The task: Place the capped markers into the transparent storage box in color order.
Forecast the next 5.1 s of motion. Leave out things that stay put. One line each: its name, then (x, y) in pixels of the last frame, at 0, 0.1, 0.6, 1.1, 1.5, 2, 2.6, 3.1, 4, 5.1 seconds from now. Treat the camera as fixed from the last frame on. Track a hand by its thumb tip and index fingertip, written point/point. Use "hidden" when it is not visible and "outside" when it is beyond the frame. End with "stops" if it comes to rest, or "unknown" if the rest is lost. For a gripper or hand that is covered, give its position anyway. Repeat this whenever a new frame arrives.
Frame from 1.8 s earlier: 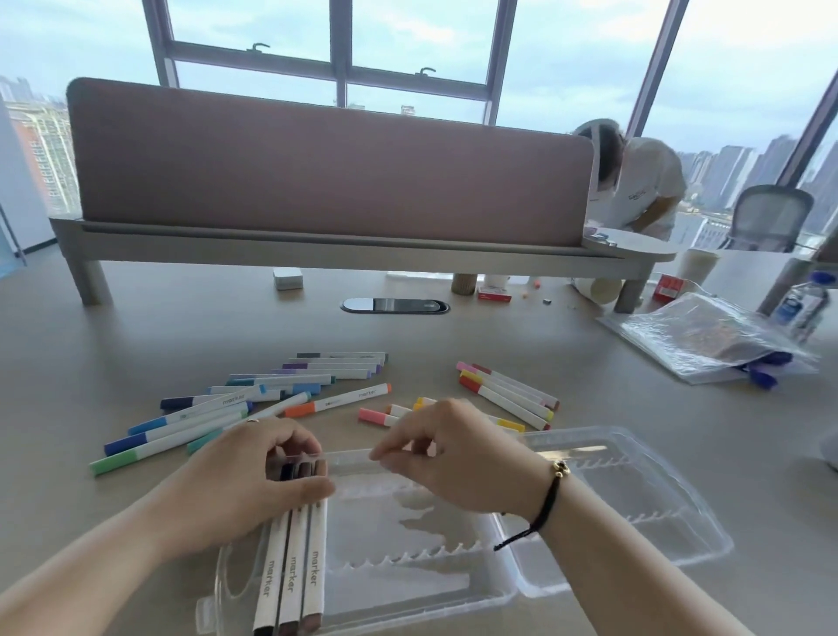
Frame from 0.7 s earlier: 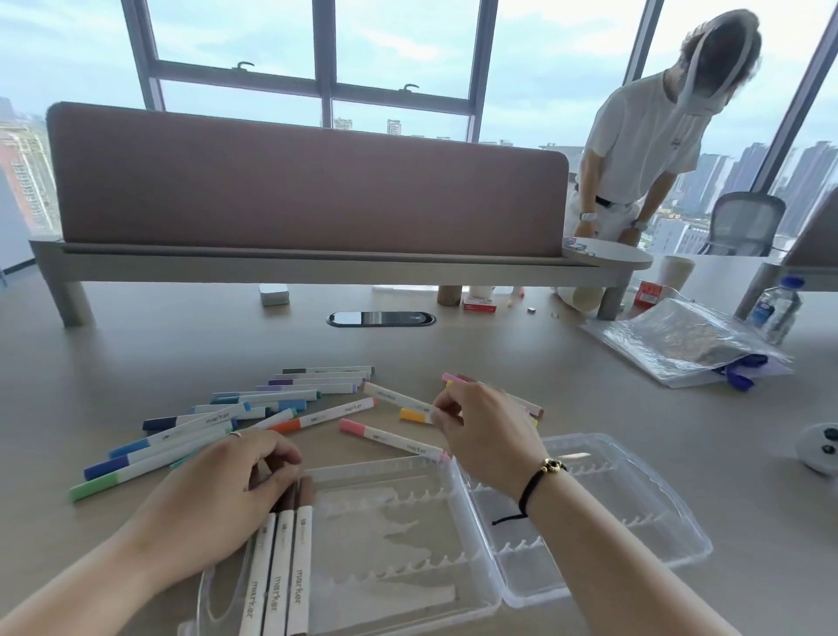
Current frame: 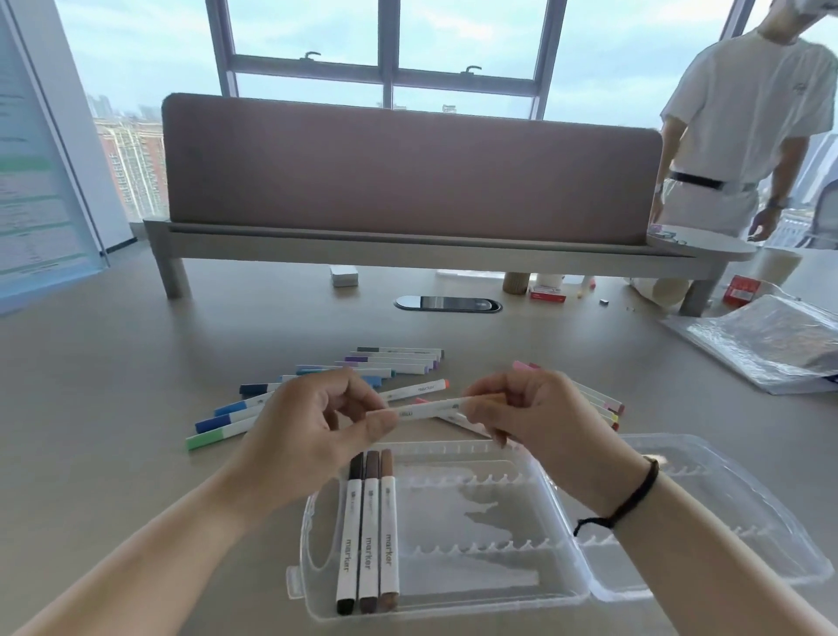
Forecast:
tan-capped marker: (439, 408) (445, 410) (417, 517) (406, 522) stops
amber-capped marker: (521, 411) (521, 411) (521, 411) (521, 411) (521, 411) (521, 411) (524, 412) (526, 413) (439, 437) (421, 511)
left hand: (397, 420)/(388, 419) (415, 446)/(401, 440) (419, 473)/(405, 427) (428, 512)/(407, 436) (425, 523)/(405, 439) (426, 530)/(406, 439) (432, 504)/(408, 438) (411, 458)/(396, 411) (399, 423)/(402, 413) (414, 441)/(422, 416)
right hand: (459, 408)/(463, 405) (474, 393)/(473, 395) (412, 448)/(413, 418) (405, 459)/(408, 437) (445, 480)/(391, 492) (459, 484)/(402, 509) (461, 425)/(446, 421) (534, 411)/(527, 419) (434, 457)/(447, 438) (403, 500)/(426, 464)

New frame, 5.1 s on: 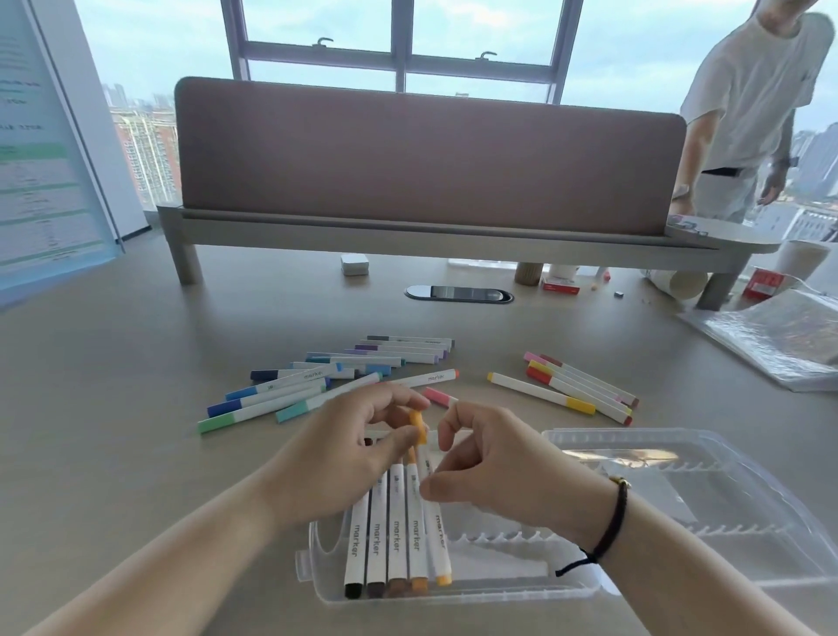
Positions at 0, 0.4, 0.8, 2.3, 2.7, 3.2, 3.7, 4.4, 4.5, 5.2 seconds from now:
golden yellow-capped marker: (541, 392) (541, 392) (541, 392) (533, 384) (452, 411) (450, 412) (442, 428) (441, 507) (445, 507) (452, 511)
left hand: (425, 429)/(433, 404) (441, 472)/(420, 398) (444, 482)/(421, 424) (436, 453)/(422, 406) (419, 402)/(417, 386) (416, 422)/(415, 399) (427, 431)/(424, 410) (432, 403)/(426, 414) (425, 411)/(426, 416) (459, 501)/(449, 420)
right hand: (413, 487)/(436, 452) (423, 498)/(451, 485) (422, 499)/(467, 513) (540, 383)/(540, 395) (450, 419)/(457, 410) (454, 428)/(461, 407) (443, 440)/(441, 428) (463, 492)/(434, 489) (464, 492)/(434, 492) (490, 505)/(451, 492)

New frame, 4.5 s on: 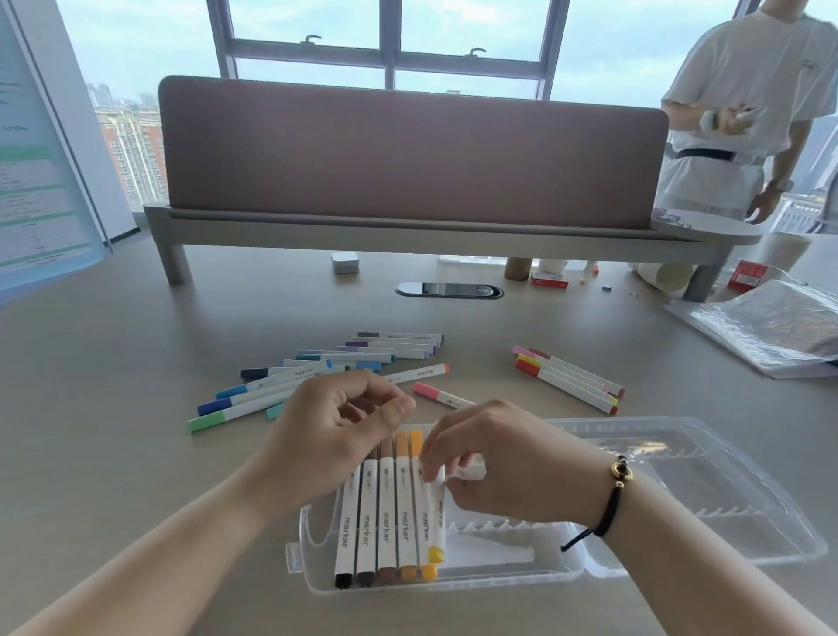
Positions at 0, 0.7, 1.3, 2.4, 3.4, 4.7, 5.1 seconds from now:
golden yellow-capped marker: (433, 497) (441, 501) (441, 503) (385, 494) stops
lemon yellow-capped marker: (568, 378) (568, 378) (568, 378) (574, 381) (403, 451) (403, 500) (405, 497)
left hand: (412, 403)/(414, 409) (447, 491)/(437, 412) (453, 501)/(439, 419) (442, 474)/(441, 416) (374, 417)/(374, 398) (401, 459)/(412, 415) (412, 471)/(409, 418)
right hand: (452, 482)/(423, 483) (477, 493)/(439, 482) (469, 480)/(431, 489) (594, 390)/(609, 408) (411, 466)/(424, 457) (392, 520)/(393, 518) (406, 509)/(396, 506)

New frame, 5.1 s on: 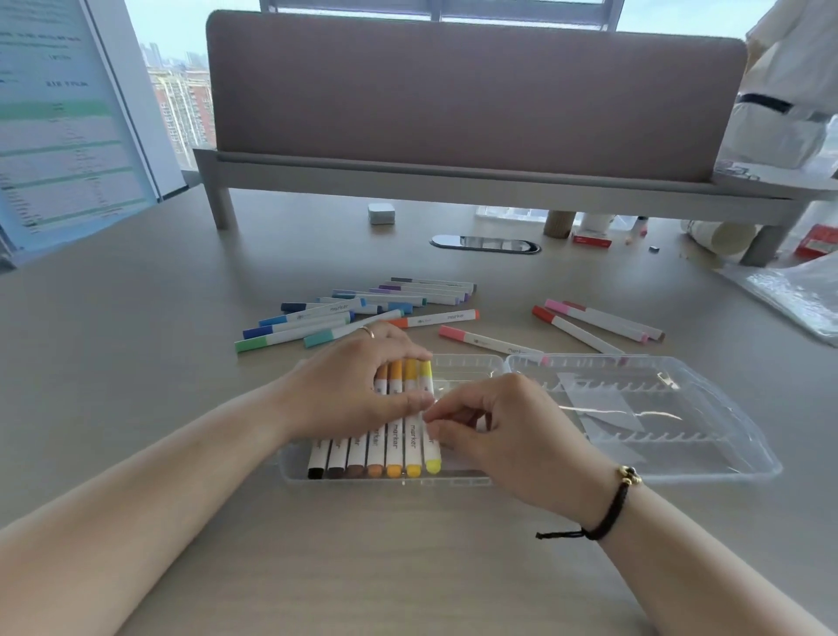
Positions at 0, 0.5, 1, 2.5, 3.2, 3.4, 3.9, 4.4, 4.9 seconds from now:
red-capped marker: (579, 334) (579, 334) (579, 334) (548, 302) (431, 376) (431, 376) (438, 402) (441, 412) (440, 413)
left hand: (437, 395)/(437, 351) (443, 401)/(437, 352) (451, 403)/(444, 353) (433, 380)/(440, 356) (435, 348)/(430, 295) (427, 346)/(435, 300) (452, 364)/(447, 314) (451, 383)/(419, 330) (445, 391)/(417, 332)
right hand: (430, 427)/(421, 424) (426, 430)/(426, 430) (438, 436)/(425, 424) (573, 319)/(572, 327) (431, 423)/(460, 366) (423, 428)/(458, 376) (417, 427)/(439, 410) (448, 428)/(426, 404) (452, 440)/(427, 408)

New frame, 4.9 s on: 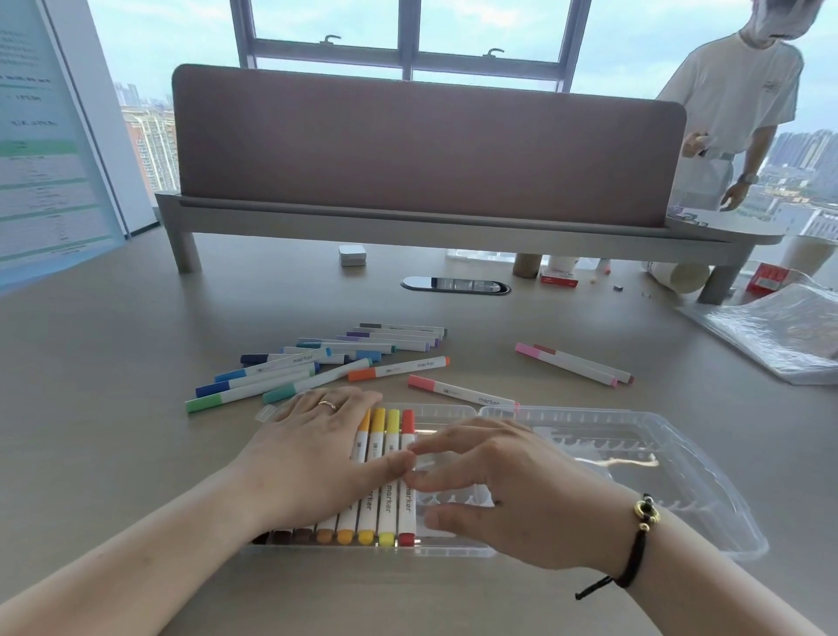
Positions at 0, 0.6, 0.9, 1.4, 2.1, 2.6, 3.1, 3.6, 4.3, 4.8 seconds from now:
orange-capped marker: (399, 367) (399, 367) (399, 367) (399, 367) (400, 367) (427, 355) (437, 476) (425, 481) stops
left hand: (412, 454)/(384, 385) (409, 434)/(388, 399) (420, 434)/(388, 405) (424, 433)/(385, 413) (411, 422)/(379, 408) (397, 409)/(362, 388) (419, 426)/(416, 379) (436, 441)/(428, 403) stops
right hand: (418, 512)/(393, 475) (430, 486)/(411, 457) (430, 486)/(419, 467) (452, 401)/(462, 399) (405, 371)/(403, 354) (430, 351)/(431, 356) (422, 452)/(435, 437) (414, 490)/(426, 472) (409, 493)/(423, 469) (440, 435)/(450, 430)

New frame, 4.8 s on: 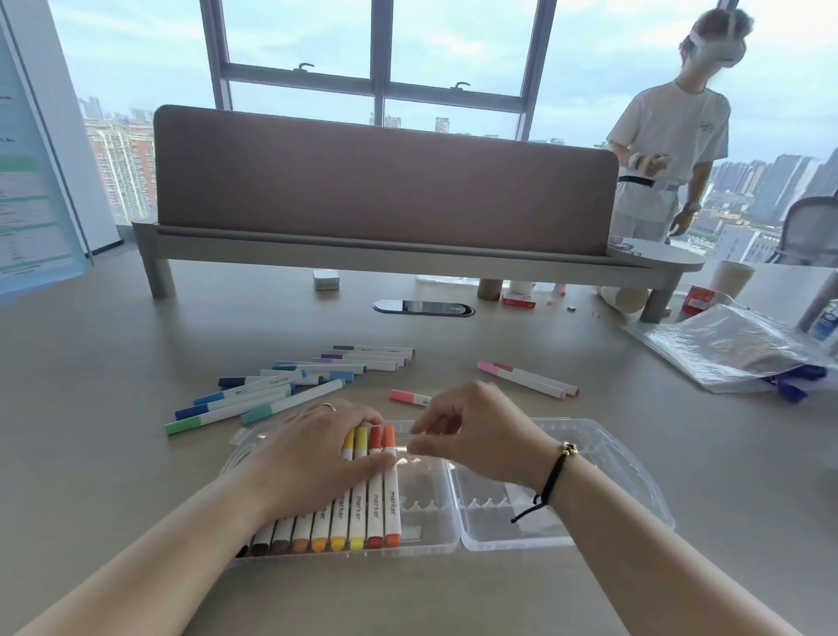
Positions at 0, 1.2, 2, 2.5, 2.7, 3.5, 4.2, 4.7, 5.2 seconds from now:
dusty pink-capped marker: (537, 378) (534, 376) (454, 375) (420, 445) (421, 453) (409, 459) (411, 479) stops
left hand: (402, 451)/(394, 416) (402, 445)/(394, 408) (402, 447)/(392, 410) (403, 440)/(394, 386) (411, 446)/(408, 373) (402, 426)/(427, 397) (409, 453)/(408, 408) (418, 466)/(409, 417) (416, 464)/(407, 417)
right hand: (405, 446)/(415, 441) (532, 360)/(526, 365) (449, 372)/(449, 363) (401, 444)/(424, 402) (390, 453)/(414, 415) (394, 454)/(410, 442) (391, 478)/(418, 490) (398, 486)/(405, 472) (398, 487)/(407, 479)

